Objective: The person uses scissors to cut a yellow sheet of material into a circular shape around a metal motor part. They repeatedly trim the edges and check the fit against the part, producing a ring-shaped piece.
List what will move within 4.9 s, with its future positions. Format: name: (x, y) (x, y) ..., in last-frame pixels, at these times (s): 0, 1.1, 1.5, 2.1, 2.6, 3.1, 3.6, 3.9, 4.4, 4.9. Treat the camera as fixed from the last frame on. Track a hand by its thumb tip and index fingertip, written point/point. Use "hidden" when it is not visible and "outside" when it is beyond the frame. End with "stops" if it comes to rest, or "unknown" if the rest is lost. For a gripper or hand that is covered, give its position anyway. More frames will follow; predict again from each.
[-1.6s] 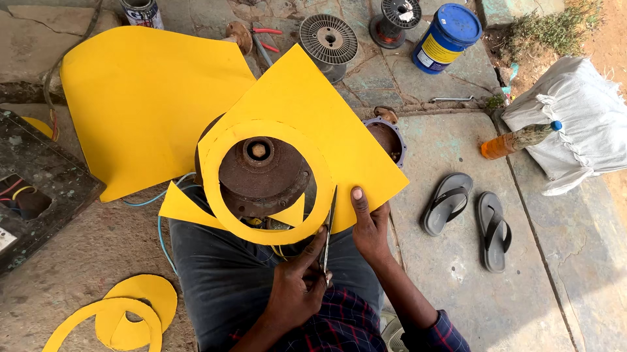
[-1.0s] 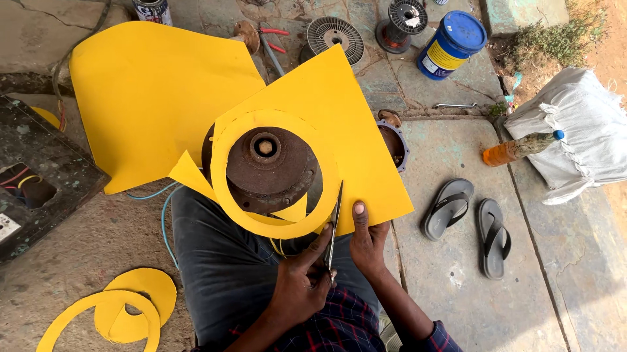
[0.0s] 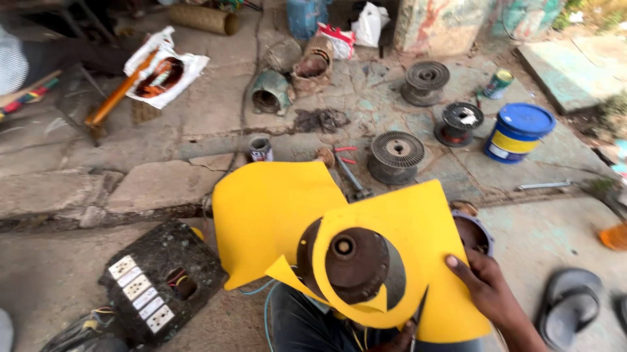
yellow sheet cut into a ring: (411, 244) (412, 234) (412, 240) (412, 253) (382, 259) (395, 265) (405, 257) (415, 239) (412, 235) (413, 234)
metal scissors: (417, 321) (417, 325) (420, 319) (423, 315) (393, 328) (405, 336) outside outside outside outside
left hand: outside/(398, 313) outside/(413, 316) outside/(415, 312) outside/(416, 306) outside/(386, 322) outside/(400, 327) outside/(396, 347) outside outside outside/(383, 349)
right hand: (453, 261)/(442, 260) (450, 257)/(441, 261) (450, 266)/(442, 271) (455, 281)/(446, 284) (423, 297)/(409, 294) (416, 321)/(405, 318) (430, 289)/(425, 286) (439, 269)/(432, 259) (433, 260)/(427, 252) (435, 265)/(429, 256)

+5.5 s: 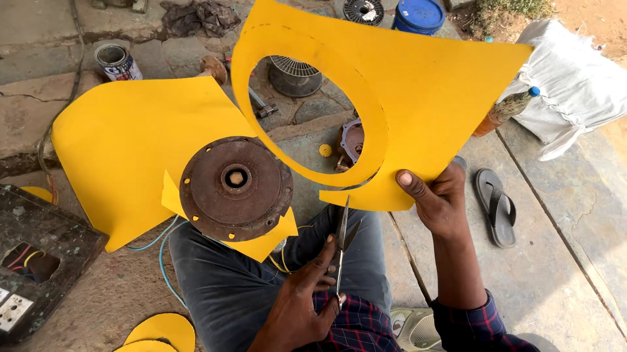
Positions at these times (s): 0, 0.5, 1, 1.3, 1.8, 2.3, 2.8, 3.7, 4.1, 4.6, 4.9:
yellow sheet cut into a ring: (382, 108) (365, 199) (310, 152) (313, 161) (315, 168) (318, 167) (319, 164) (324, 180) stops
metal scissors: (342, 249) (343, 239) (331, 244) (326, 228) (328, 231) (331, 229) (334, 228) (335, 236) (337, 235) stops
left hand: (343, 299)/(332, 237) (345, 277)/(335, 226) (337, 277)/(321, 229) (328, 267)/(319, 225) (331, 271)/(323, 228) (336, 270)/(325, 226) (338, 270)/(327, 227) (334, 275)/(328, 235) (338, 277)/(331, 235) stops
right hand: (402, 179)/(397, 169) (405, 203)/(395, 195) (355, 205)/(353, 203) (350, 218)/(342, 211) (356, 177)/(348, 185) (361, 191)/(349, 196) (362, 196)/(351, 202) (357, 174)/(370, 181) (359, 182)/(368, 196) (362, 196)/(363, 206) (358, 208)/(360, 218)

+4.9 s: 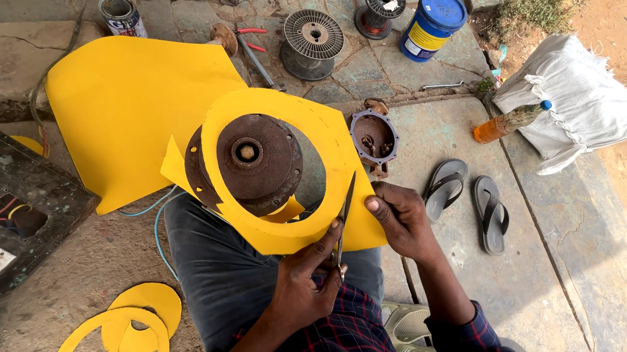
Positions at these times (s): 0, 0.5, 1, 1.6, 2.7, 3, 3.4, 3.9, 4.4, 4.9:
yellow sheet cut into a ring: (338, 168) (352, 167) (348, 171) (353, 172) (354, 173) (357, 167) (350, 165) (349, 172) (357, 182) (404, 120)
metal scissors: (344, 223) (348, 232) (350, 230) (351, 233) (356, 235) (358, 232) (356, 228) (352, 230) (349, 237) (309, 265)
left hand: (341, 267)/(337, 223) (343, 271)/(342, 226) (344, 268)/(343, 225) (345, 272)/(346, 229) (347, 272)/(350, 228) (349, 274)/(352, 226) (349, 273)/(349, 226) (345, 272)/(346, 228) (338, 277)/(344, 236) (292, 304)/(299, 257)
right hand: (369, 201)/(368, 211) (373, 184)/(372, 191) (367, 195)/(365, 200) (375, 184)/(375, 199) (384, 195)/(376, 203) (377, 198)/(371, 207) (368, 203)/(365, 210) (383, 196)/(366, 200) (360, 165)/(359, 183) (394, 146)/(379, 158)

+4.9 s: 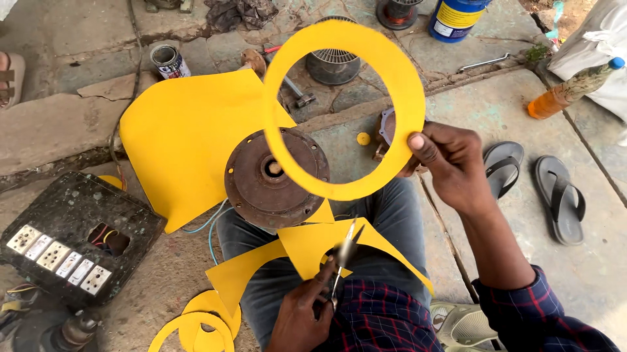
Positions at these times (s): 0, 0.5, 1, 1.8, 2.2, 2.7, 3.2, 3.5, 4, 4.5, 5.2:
yellow sheet cut into a ring: (410, 112) (355, 183) (336, 198) (346, 192) (335, 150) (329, 157) (324, 164) (325, 165) (325, 164) (321, 189) (309, 200)
metal scissors: (342, 262) (185, 236) (170, 237) (212, 213) (170, 207) (199, 321) stops
left hand: (329, 300)/(331, 255) (245, 254)/(208, 225) (234, 242)/(206, 221) (246, 234)/(219, 214) (210, 228)/(184, 211) (185, 314)/(181, 308) (229, 180)/(211, 165) (232, 178)/(220, 164) (233, 178)/(223, 156) (234, 169)/(240, 156) (266, 120)/(256, 119)
right hand: (403, 140)/(391, 153) (358, 187)/(352, 200) (342, 203)/(340, 203) (342, 196)/(343, 193) (331, 155)/(333, 157) (325, 173)/(335, 180) (323, 150)/(336, 154) (321, 147)/(331, 145) (324, 167)/(329, 139) (328, 167)/(317, 140) (308, 152)/(292, 139)

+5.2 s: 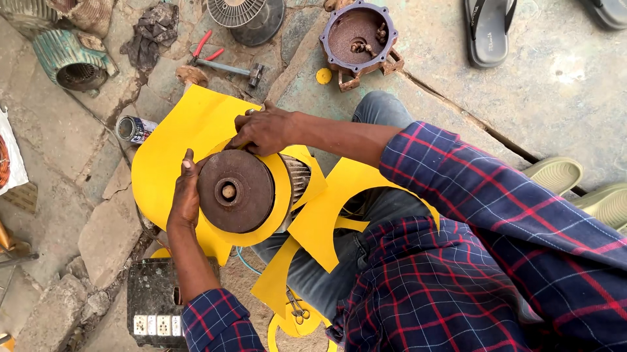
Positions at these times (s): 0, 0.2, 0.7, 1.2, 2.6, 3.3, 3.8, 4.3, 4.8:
yellow sheet cut into a ring: (282, 191) (282, 186) (285, 178) (283, 174) (281, 154) (267, 162) (280, 158) (288, 163) (284, 160)
left hand: (184, 161)/(193, 152) (180, 178)/(185, 169) (268, 219)/(220, 214) (278, 218)/(222, 218) (274, 220)/(245, 219) (201, 205)/(205, 189) (187, 184)/(208, 171) (196, 171)/(199, 163) (198, 180)/(190, 173)
right hand: (248, 154)/(227, 152) (258, 153)/(234, 146) (268, 155)/(242, 136) (280, 167)/(256, 131) (303, 203)/(278, 197) (267, 162)/(246, 152) (258, 148)/(234, 146) (280, 160)/(264, 130) (280, 152)/(273, 128)

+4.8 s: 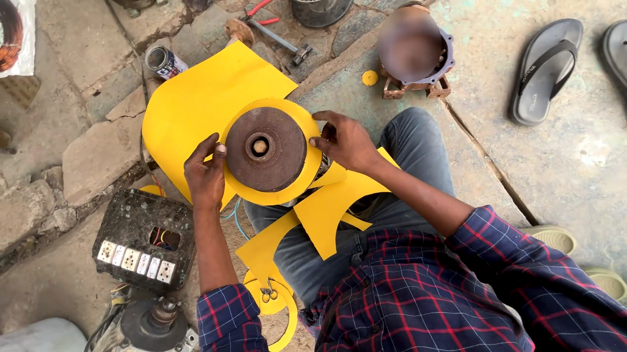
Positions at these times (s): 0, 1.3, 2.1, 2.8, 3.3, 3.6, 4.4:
yellow sheet cut into a ring: (313, 152) (337, 101) (334, 98) (246, 167) (280, 127) (280, 141) (301, 106)
metal scissors: (268, 290) (268, 290) (268, 290) (268, 290) (264, 282) (255, 285) (203, 268)
left hand: (223, 144)/(217, 135) (268, 231)/(262, 229) unknown
right hand: (314, 142)/(315, 117) (338, 135)/(332, 132) (339, 139)/(334, 136) (321, 139)/(314, 136) (291, 177)/(285, 169) (288, 178)/(284, 172) (322, 151)/(315, 144)

